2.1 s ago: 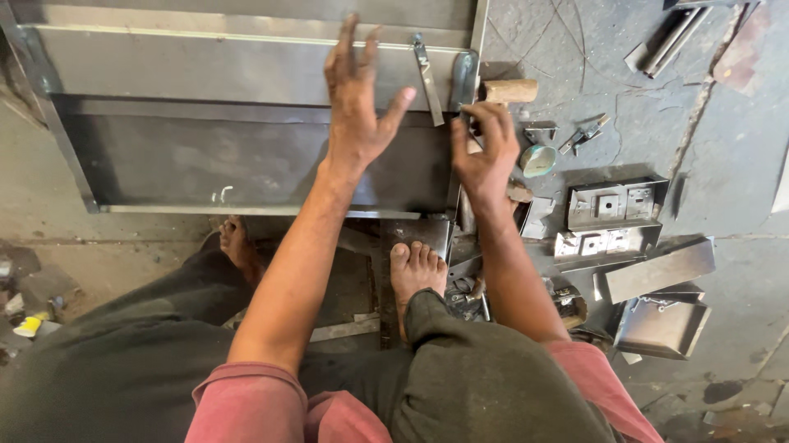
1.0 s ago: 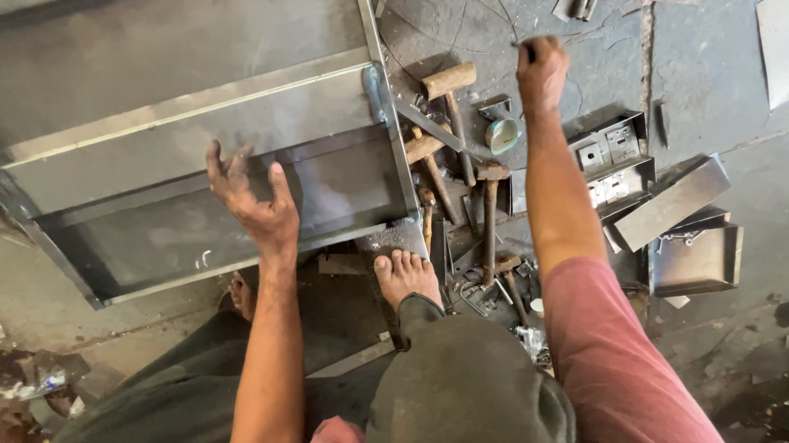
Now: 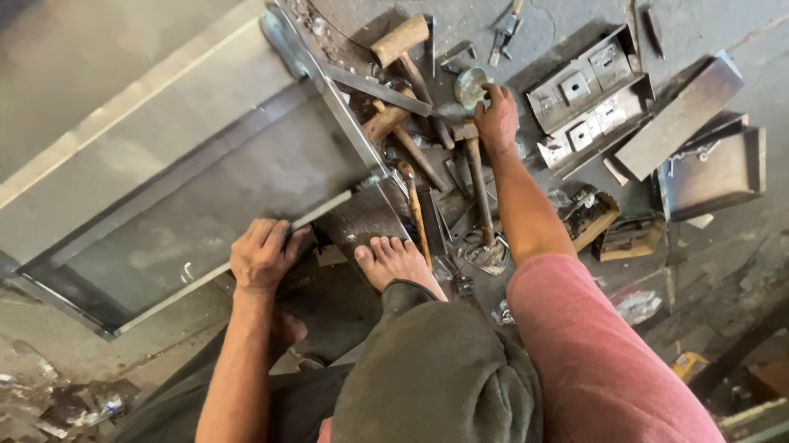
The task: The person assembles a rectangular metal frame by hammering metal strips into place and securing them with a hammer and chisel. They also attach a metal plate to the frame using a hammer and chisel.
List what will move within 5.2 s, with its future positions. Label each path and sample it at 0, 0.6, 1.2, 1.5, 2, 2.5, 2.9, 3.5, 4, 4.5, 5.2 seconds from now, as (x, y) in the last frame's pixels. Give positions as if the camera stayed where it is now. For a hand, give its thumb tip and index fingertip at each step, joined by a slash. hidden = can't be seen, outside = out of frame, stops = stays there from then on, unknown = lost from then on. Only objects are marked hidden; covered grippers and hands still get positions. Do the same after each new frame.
large rectangular sheet-metal frame: (142, 129) (181, 92) (157, 98) (160, 112) (124, 262) (124, 262) (124, 262) (124, 262) (138, 98) (186, 88) (193, 97)
thin pointed steel chisel: hidden hidden (468, 237) (487, 180) (389, 345) (397, 307) (372, 319) (352, 206) (337, 121) (374, 135) (381, 131)
L-shaped steel square: (349, 345) (349, 345) (349, 345) (349, 345) (349, 345) (349, 345) (310, 431) outside outside (212, 308) (255, 217)
left hand: (302, 227)/(287, 226) (340, 197)/(324, 192) (321, 204)/(306, 190) (196, 227)/(171, 216) (205, 357)/(199, 359) (364, 329)/(346, 348) (400, 310)/(382, 301) (411, 344)/(401, 346) outside (184, 229)/(200, 245) (276, 152)/(244, 150)
right hand: (477, 93)/(481, 79) (440, 219)/(445, 212) (453, 247)/(456, 240) (449, 185)/(444, 181) (346, 351)/(353, 332) (378, 329)/(383, 310) (320, 341)/(321, 324) (331, 254)/(326, 240) (329, 152)/(321, 123) (354, 159)/(355, 144) (366, 156)/(368, 142)

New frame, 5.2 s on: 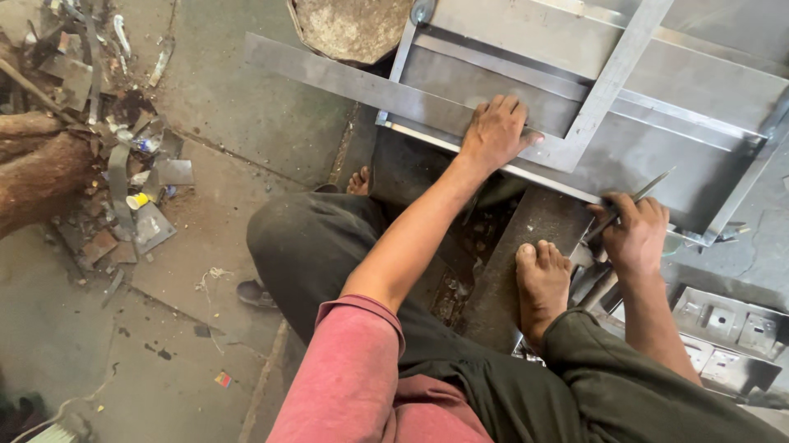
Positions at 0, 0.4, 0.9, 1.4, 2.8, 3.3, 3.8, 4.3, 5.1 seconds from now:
large rectangular sheet-metal frame: (610, 55) (603, 56) (608, 56) (603, 66) (585, 110) (585, 110) (581, 93) (588, 77) (627, 56)
thin pointed steel chisel: (629, 204) (629, 205) (630, 204) (630, 204) (566, 196) (587, 191) (573, 188) (573, 187) (617, 191)
L-shaped steel square: (557, 153) (547, 151) (539, 150) (537, 148) (533, 153) (532, 154) (299, 112) (279, 226) (281, 209)
dented round metal drum: (349, 25) (349, 25) (349, 25) (349, 25) (349, 25) (349, 25) (349, 25) (349, 25) (364, 14)
left hand: (539, 141)/(522, 117) (529, 139)/(519, 120) (527, 152)/(509, 128) (525, 149)/(506, 124) (519, 154)/(501, 131) (522, 151)/(499, 127) (315, 40)/(330, 47) (247, 186)/(234, 213) (336, 42)/(319, 22)
right hand: (591, 207)/(607, 201) (593, 206)/(610, 199) (592, 207)/(612, 201) (593, 207)/(611, 202) (562, 173)/(567, 175) (562, 190)/(566, 181) (551, 196)/(563, 187) (545, 198)/(563, 189) (580, 204)/(594, 194)

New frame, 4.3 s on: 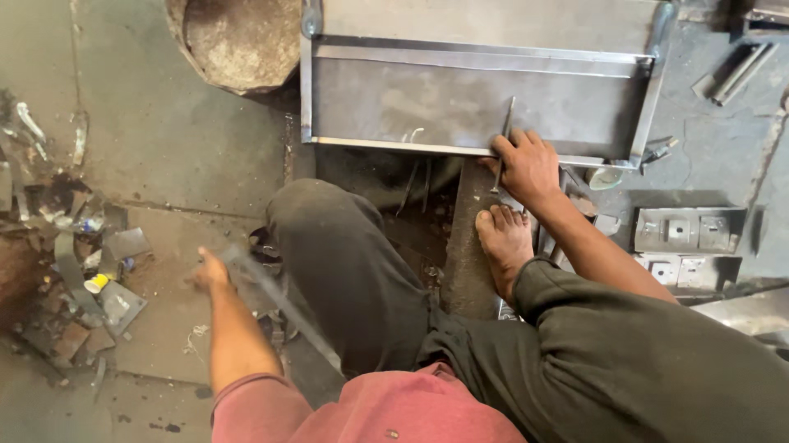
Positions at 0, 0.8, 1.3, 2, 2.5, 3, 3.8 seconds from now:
large rectangular sheet-metal frame: (483, 37) (511, 8) (521, 5) outside outside outside outside
thin pointed steel chisel: (504, 144) (545, 136) (555, 130) (578, 136) (566, 138) (585, 139) (590, 121)
L-shaped steel square: (247, 265) (230, 237) stops
black metal support box: (364, 176) (364, 176) (364, 176) (375, 167) (370, 154) (377, 165) (378, 186)
left hand: (199, 235)/(195, 265) (241, 70)/(219, 54) (265, 113)/(275, 120) (382, 152)/(386, 139) (369, 122)/(364, 114) (403, 115)/(403, 105) (332, 128)/(331, 126)
right hand: (483, 161)/(496, 149) (517, 158)/(525, 145) (530, 146)/(540, 134) (550, 150)/(565, 137) (539, 149)/(554, 137) (554, 143)/(572, 138) (553, 130)/(576, 123)

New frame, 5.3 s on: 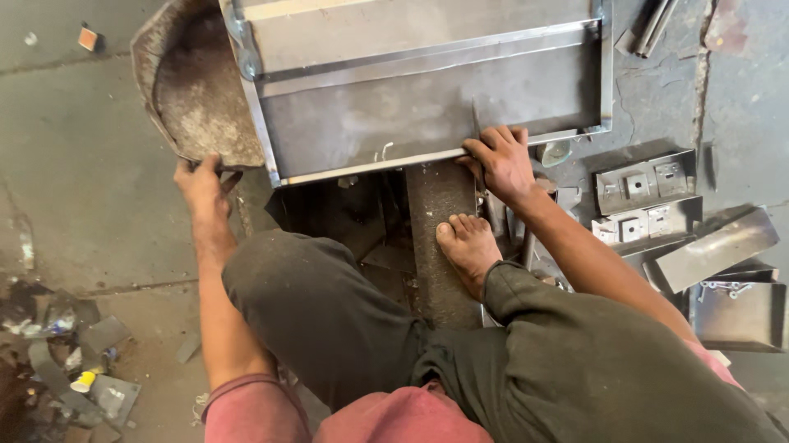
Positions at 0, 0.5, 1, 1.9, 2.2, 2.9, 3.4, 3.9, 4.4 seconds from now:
thin pointed steel chisel: (480, 145) (514, 231) hidden hidden hidden hidden hidden hidden hidden
dented round metal drum: (203, 89) (204, 108) stops
steel lock case with keyhole plate: (646, 226) (646, 226) (649, 230) (688, 142) (688, 122) (380, 123) (358, 135) (383, 116) (422, 114)
plain folded steel cover plate: hidden hidden hidden hidden (541, 167) (535, 169) (628, 189) (644, 233) (644, 233)
right hand: (462, 160)/(464, 144) (510, 259)/(502, 236) (606, 214)/(614, 228) (672, 221)/(672, 220) (653, 201)/(646, 200) (542, 167)/(555, 163) (586, 209)/(585, 205) (649, 194)/(672, 190) (480, 142)/(482, 133)

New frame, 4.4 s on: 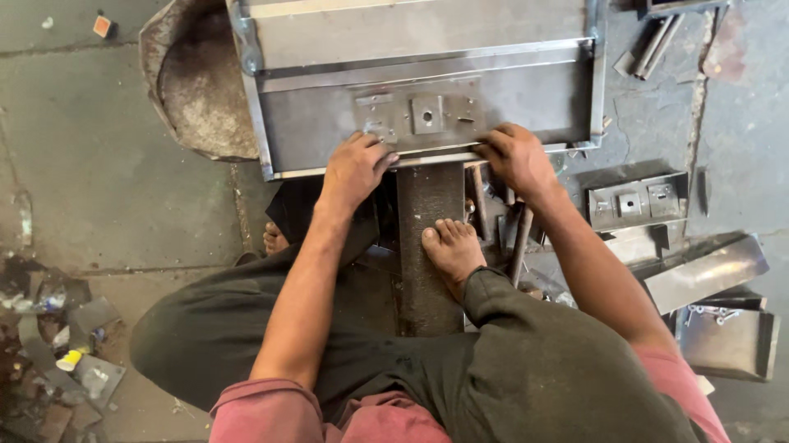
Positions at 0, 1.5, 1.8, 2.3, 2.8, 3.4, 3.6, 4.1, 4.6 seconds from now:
steel lock case with keyhole plate: (419, 116) (419, 95) (419, 96) (421, 97) (429, 101) (428, 99) (427, 98) (424, 100) (419, 96)
small thin marking stick: hidden hidden hidden hidden hidden (570, 174) (569, 175) (571, 170) (649, 173)
left hand: (397, 153)/(391, 148) (389, 143)/(384, 134) (388, 142)/(383, 133) (435, 133)/(428, 86) (429, 137)/(425, 94) (421, 142)/(420, 101) (421, 142)/(419, 101) (419, 143)/(416, 103) (426, 139)/(421, 96)
right hand: (474, 147)/(476, 138) (488, 132)/(486, 121) (488, 131)/(487, 120) (486, 132)/(485, 122) (500, 189)/(504, 179) (565, 158)/(569, 156) (568, 158)/(571, 158) (568, 156)/(569, 156) (669, 159)/(675, 153)

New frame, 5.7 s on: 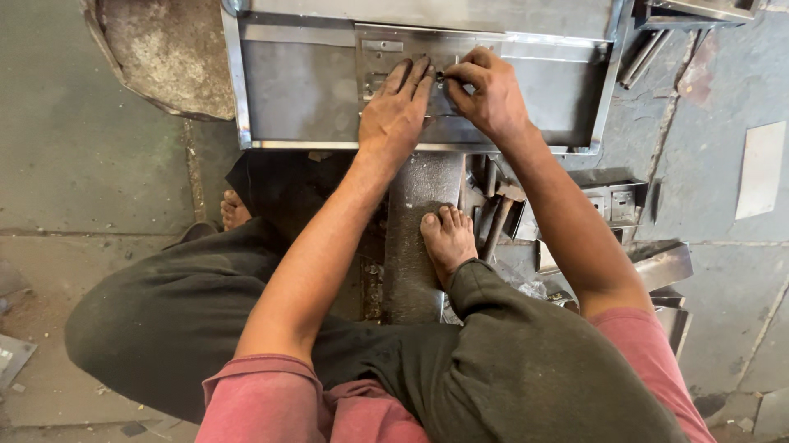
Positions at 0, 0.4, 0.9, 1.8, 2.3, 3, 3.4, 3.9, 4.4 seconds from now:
small thin marking stick: (443, 76) (442, 77) (441, 77) (455, 57) (386, 63) (384, 68) stops
left hand: (431, 116)/(427, 66) (424, 114)/(427, 67) (412, 105)/(425, 69) (413, 105)/(428, 66) (452, 104)/(439, 64) stops
right hand: (442, 76)/(439, 64) (439, 75)/(438, 62) (439, 75)/(439, 62) (451, 53)/(449, 46) (392, 68)/(389, 57) (389, 70)/(394, 61) stops

